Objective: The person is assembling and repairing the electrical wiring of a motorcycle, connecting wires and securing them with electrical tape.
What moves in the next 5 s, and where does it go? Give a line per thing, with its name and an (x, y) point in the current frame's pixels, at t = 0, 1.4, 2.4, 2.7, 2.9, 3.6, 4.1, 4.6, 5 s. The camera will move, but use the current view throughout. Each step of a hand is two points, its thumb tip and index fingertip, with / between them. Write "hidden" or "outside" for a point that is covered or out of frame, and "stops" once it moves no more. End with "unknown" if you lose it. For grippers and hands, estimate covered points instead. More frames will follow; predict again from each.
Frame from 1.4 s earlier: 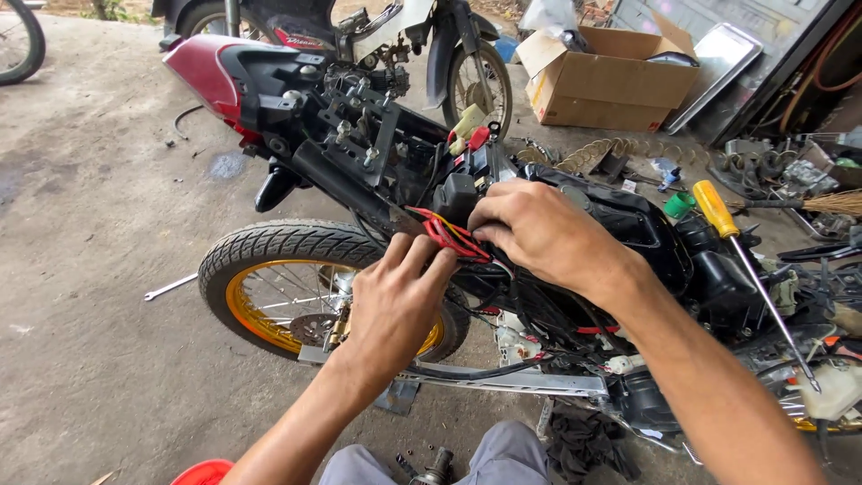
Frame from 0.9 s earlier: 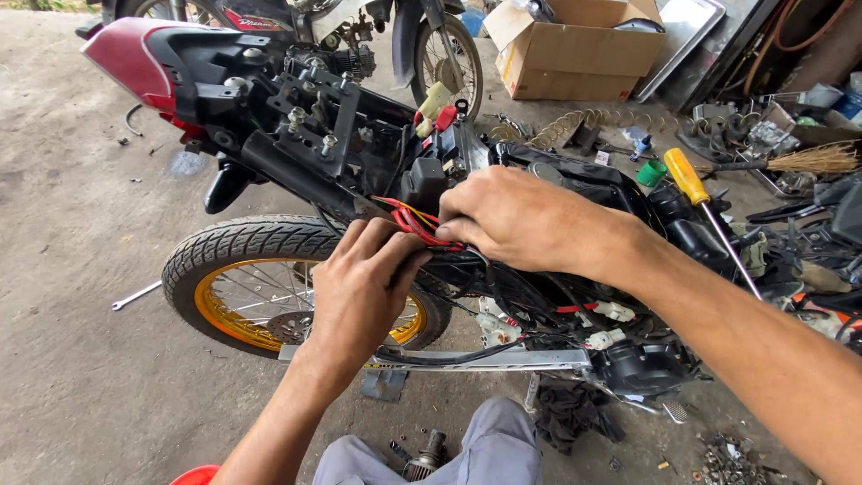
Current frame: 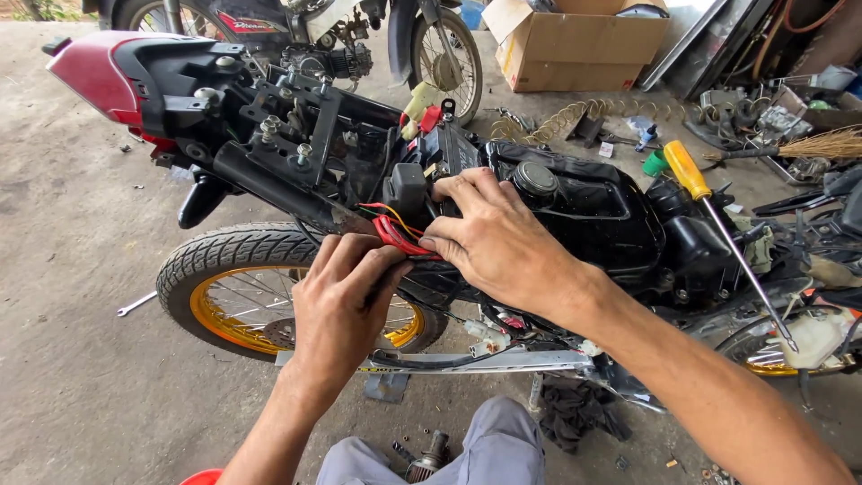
black electrical tape roll: hidden (433, 341) (466, 346) (466, 355) hidden hidden hidden hidden (295, 374)
black wire harness with white connector: (485, 334) (481, 324) (511, 332) (519, 328) (526, 316) (349, 233) (356, 213) (349, 217) (354, 259)
left hand: (406, 262)/(403, 256) (466, 320)/(457, 316) (496, 329)/(482, 329) (496, 337)/(484, 323) (506, 329)/(506, 273) (353, 196)/(340, 205) (333, 227)/(343, 199) (334, 233)/(320, 183) (274, 368)/(255, 304)
right hand: (426, 237)/(429, 244) (511, 337)/(502, 336) (524, 358)/(539, 352) (525, 343)/(536, 317) (530, 330)/(544, 295) (344, 259)/(352, 205) (356, 232)/(352, 200) (370, 231)/(366, 207) (372, 261)/(378, 208)

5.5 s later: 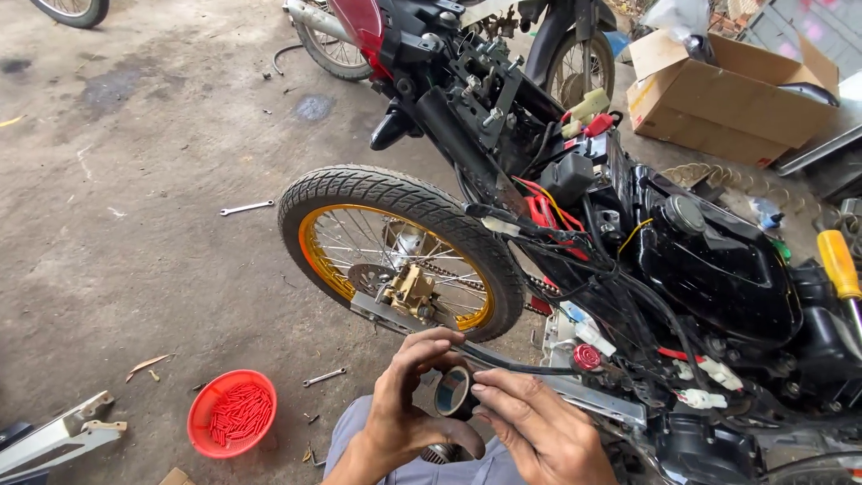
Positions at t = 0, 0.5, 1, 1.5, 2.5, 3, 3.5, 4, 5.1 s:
black electrical tape roll: (454, 392) (460, 420) (474, 379) (487, 369) (476, 290) hidden hidden hidden (497, 297)
black wire harness with white connector: (500, 226) (500, 226) (500, 226) (500, 226) (500, 226) (500, 252) (498, 252) (507, 237) (479, 244)
left hand: (473, 458)/(444, 347) (480, 464)/(468, 396) (494, 390)/(505, 362) (527, 373)/(527, 346) (477, 255)/(492, 257) (556, 238)/(561, 220) (516, 275)/(520, 241) (523, 251)/(520, 213) (491, 330)/(492, 310)
right hand: (486, 415)/(476, 388) (484, 410)/(487, 413) (505, 383)/(513, 385) (556, 350)/(555, 347) (557, 249)/(557, 234) (558, 252)/(587, 222) (569, 247)/(568, 237) (564, 256)/(560, 237) (517, 262)/(529, 239)

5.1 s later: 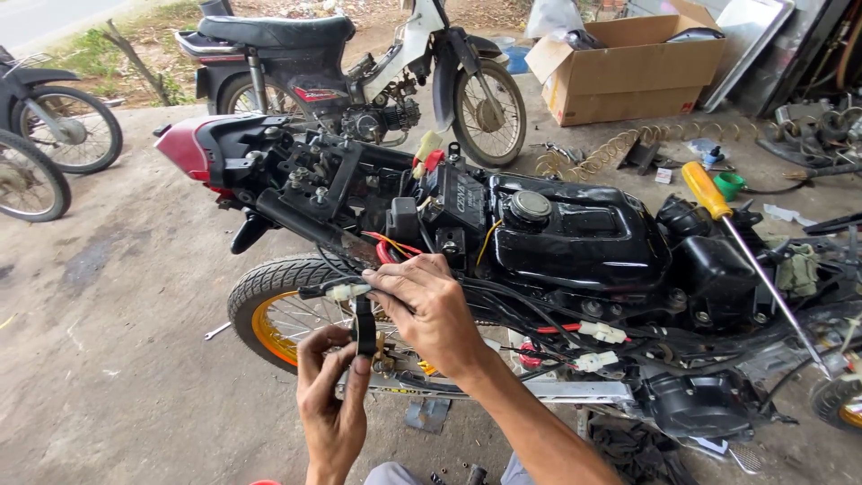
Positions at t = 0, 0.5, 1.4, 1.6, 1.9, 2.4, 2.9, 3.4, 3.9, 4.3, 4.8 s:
black electrical tape roll: (365, 331) (363, 280) (370, 294) (375, 300) (382, 310) (394, 327) (368, 264) (395, 300) (392, 321) (373, 251) (393, 309)
black wire harness with white connector: (346, 291) (352, 298) (368, 298) (379, 283) (357, 290) (357, 300) (364, 294) (371, 288) (370, 295) (378, 289) (387, 282)
left hand: (363, 361)/(368, 343) (363, 316)/(368, 273) (368, 313)/(366, 265) (361, 307)/(363, 280) (368, 303)/(368, 278) (357, 309)/(364, 290) (350, 306)/(359, 280) (370, 291)/(370, 275) (362, 306)/(368, 286) (346, 297)/(372, 268) (379, 299)/(367, 297)
right hand: (367, 296)/(363, 276) (368, 304)/(361, 288) (379, 293)/(375, 290) (375, 290)/(371, 287) (369, 346)/(385, 304) (404, 360)/(394, 356) (371, 268)/(366, 285) (381, 331)/(393, 286) (397, 358)/(393, 334) (381, 258)/(378, 267) (399, 331)/(391, 295)

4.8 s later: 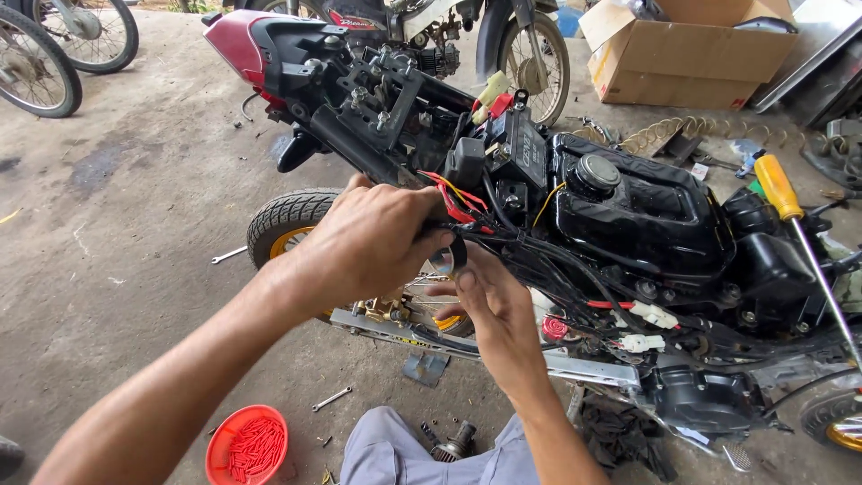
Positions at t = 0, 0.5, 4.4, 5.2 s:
black wire harness with white connector: (440, 226) (451, 242) (512, 296) (512, 296)
left hand: (443, 240)/(427, 237) (438, 262)/(421, 257) (596, 353)/(597, 353) (650, 349)/(689, 330)
right hand: (463, 277)/(450, 239) (445, 269)/(440, 254) outside (718, 468)/(720, 470)

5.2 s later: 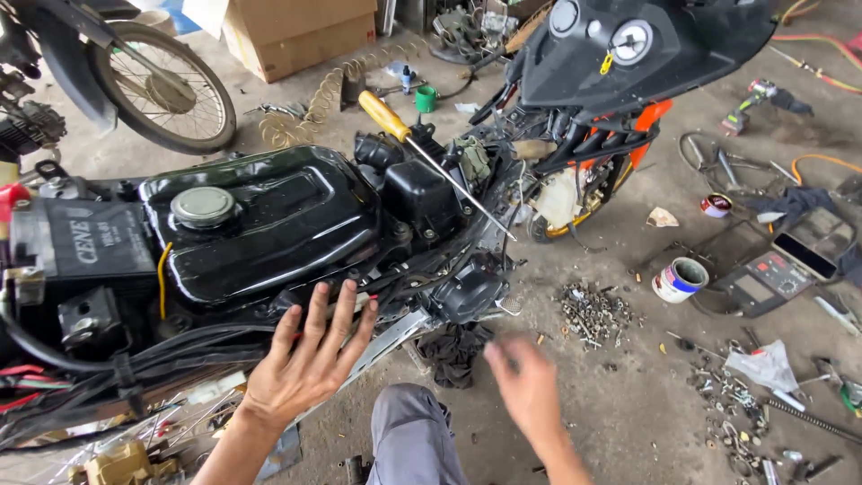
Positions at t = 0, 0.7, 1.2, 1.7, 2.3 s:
yellow-handled screwdriver: (412, 143) (602, 194) outside hidden hidden
olive green rag: (473, 164) (473, 164) (473, 164) (469, 159) (703, 364)
right hand: (487, 350)/(493, 345) (575, 276)/(563, 302) (571, 461)/(581, 462) (475, 183)/(459, 136) (743, 370)/(740, 380)

